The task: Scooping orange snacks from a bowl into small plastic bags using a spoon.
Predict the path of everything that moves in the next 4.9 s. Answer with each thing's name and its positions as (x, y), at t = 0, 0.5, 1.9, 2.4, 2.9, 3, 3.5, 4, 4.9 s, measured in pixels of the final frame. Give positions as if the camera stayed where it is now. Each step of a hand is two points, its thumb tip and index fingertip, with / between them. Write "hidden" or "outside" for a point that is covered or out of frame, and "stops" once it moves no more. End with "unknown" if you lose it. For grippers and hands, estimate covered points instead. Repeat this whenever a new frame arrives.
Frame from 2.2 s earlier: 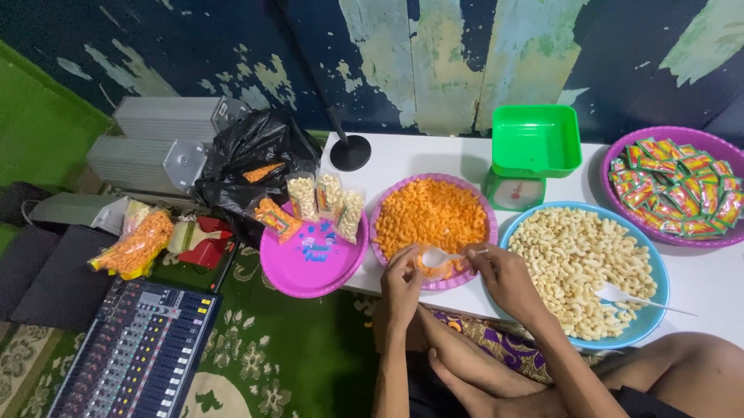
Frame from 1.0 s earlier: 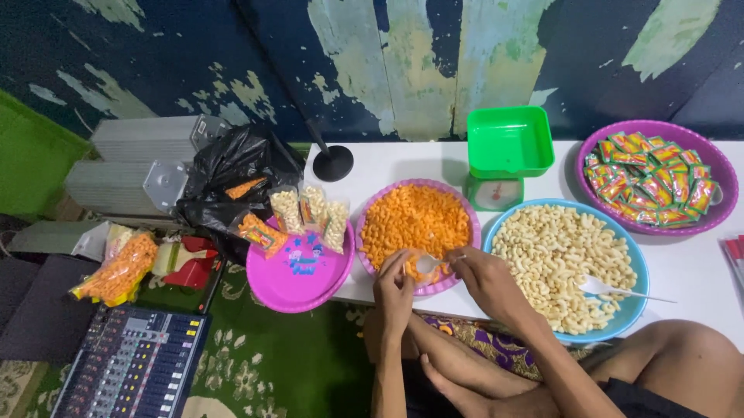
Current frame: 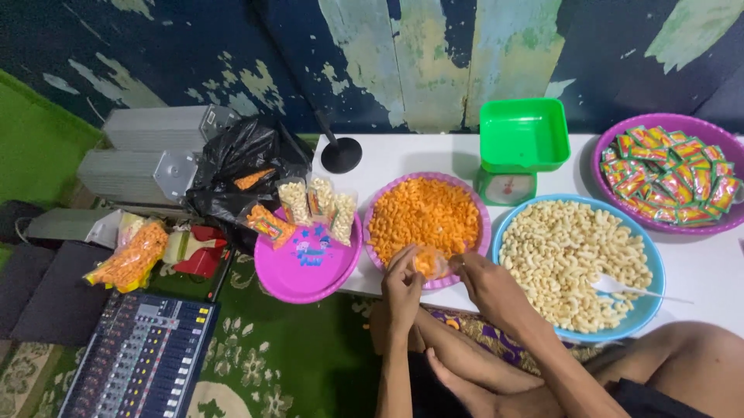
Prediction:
white plastic spoon: (451, 264) (451, 258) (443, 255) (436, 262) (458, 249) (487, 233) (469, 242) (471, 248) (469, 239)
right hand: (456, 265)/(457, 270) (467, 256)/(464, 265) (457, 254)/(454, 266) (456, 261)/(451, 264) (481, 247)/(475, 257) (516, 226)/(501, 244) (467, 239)/(472, 258) (497, 240)/(486, 249) (508, 231)/(496, 236)

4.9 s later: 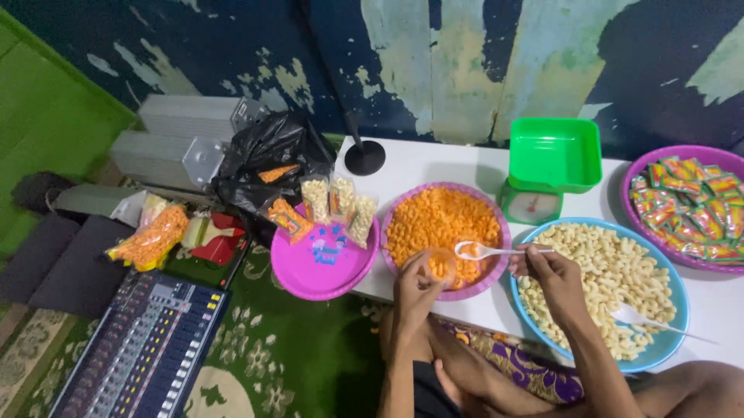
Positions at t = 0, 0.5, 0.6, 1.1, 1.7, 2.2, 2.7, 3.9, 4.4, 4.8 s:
white plastic spoon: (491, 251) (473, 258) (469, 262) (467, 261) (462, 265) (464, 267) (466, 263) (492, 260) (497, 267) (500, 258)
right hand: (533, 246)/(519, 250) (490, 257)/(485, 272) (484, 259)/(484, 274) (487, 255)/(488, 276) (484, 266)/(480, 273) (485, 263)/(488, 280) (485, 256)/(488, 280) (503, 255)/(499, 267) (524, 260)/(515, 272) (536, 251)/(523, 260)

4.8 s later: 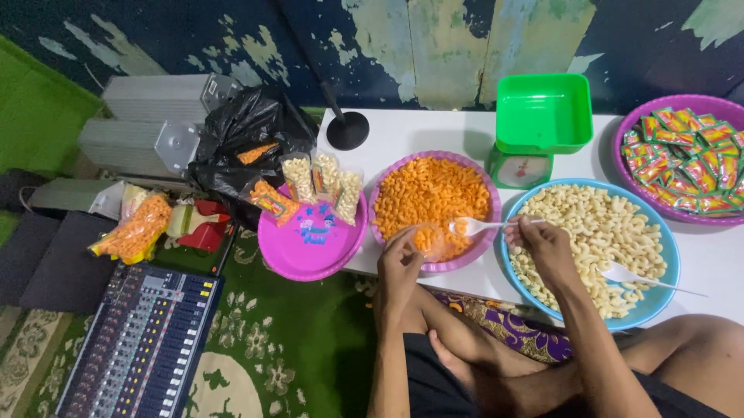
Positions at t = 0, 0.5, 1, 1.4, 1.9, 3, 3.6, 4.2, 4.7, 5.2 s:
white plastic spoon: (487, 225) (459, 224) (454, 234) (453, 239) (452, 236) (451, 241) (478, 227) (475, 233) (486, 230) (473, 245)
right hand: (524, 215)/(511, 226) (479, 219)/(476, 232) (474, 221)/(475, 243) (469, 229)/(472, 252) (468, 227)/(473, 249) (470, 233)/(472, 252) (490, 222)/(485, 231) (483, 221)/(484, 241) (518, 218)/(505, 229) (474, 234)/(476, 256)

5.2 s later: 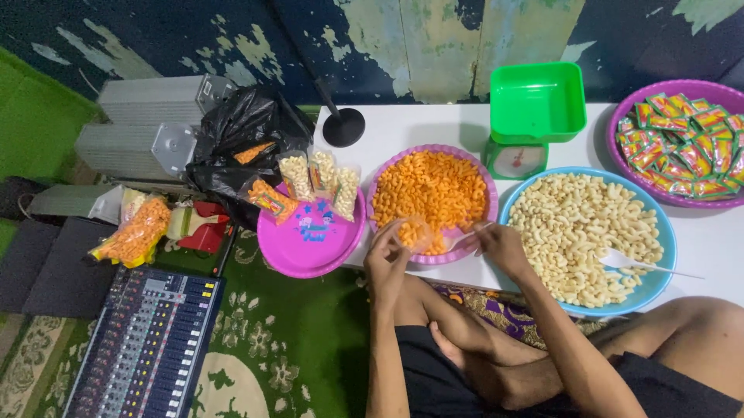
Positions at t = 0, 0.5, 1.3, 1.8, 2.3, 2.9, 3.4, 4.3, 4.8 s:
white plastic spoon: (466, 236) (481, 227) (478, 214) (451, 216) (439, 227) (441, 223) (448, 222) (445, 229) (463, 228)
right hand: (467, 226)/(469, 247) (490, 219)/(491, 237) (515, 205)/(501, 211) (466, 209)/(465, 226) (456, 220)/(462, 238) (460, 218)/(464, 236) (466, 217)/(466, 235) (468, 219)/(468, 237) (461, 222)/(462, 241)

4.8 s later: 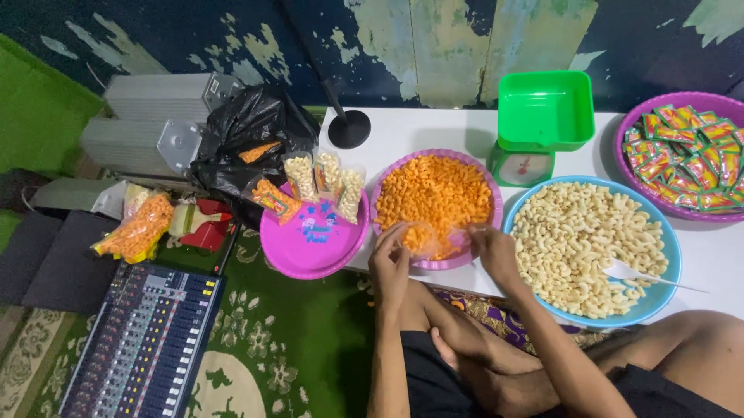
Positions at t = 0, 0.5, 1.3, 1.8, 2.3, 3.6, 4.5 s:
white plastic spoon: (467, 235) (479, 233) (451, 223) (450, 231) (445, 235) (474, 230) (482, 218)
left hand: (405, 252)/(408, 227) (409, 253)/(412, 227) (407, 248)/(410, 223) (410, 250)/(417, 225) (413, 252)/(408, 233) (407, 232)/(408, 228) (399, 236)/(410, 228)
right hand: (466, 229)/(466, 248) (497, 224)/(487, 236) (467, 234)/(454, 229) (465, 229)/(461, 244) (461, 234)/(460, 250) (507, 226)/(492, 230) (500, 212)/(493, 230)

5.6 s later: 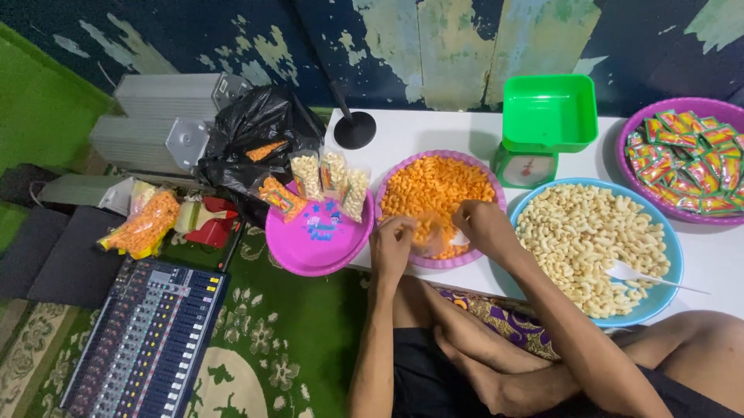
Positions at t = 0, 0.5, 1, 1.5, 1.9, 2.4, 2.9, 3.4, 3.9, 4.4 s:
white plastic spoon: (460, 236) (452, 237) (476, 235) stops
small clear bag of orange snacks: (425, 233) (433, 233) (448, 220) (484, 185) (501, 164) (578, 119) (580, 49) (570, 50) (573, 52) (577, 57)
left hand: (409, 231)/(417, 229) (412, 232)/(420, 219) (431, 217)/(420, 202) (468, 162)/(470, 154) (491, 132)/(491, 128) (568, 81)/(561, 79) (569, 18)/(565, 14) (556, 24)/(553, 20) (543, 28)/(538, 25) (509, 64)/(506, 56)
right hand: (460, 218)/(465, 226) (450, 222)/(453, 220) (453, 227)/(456, 206) (483, 196)/(488, 157) (536, 144)/(533, 123) (617, 84)/(613, 85) (614, 18)/(611, 15) (602, 23)/(599, 19) (633, 4)/(621, 7) (664, 41)/(661, 34)

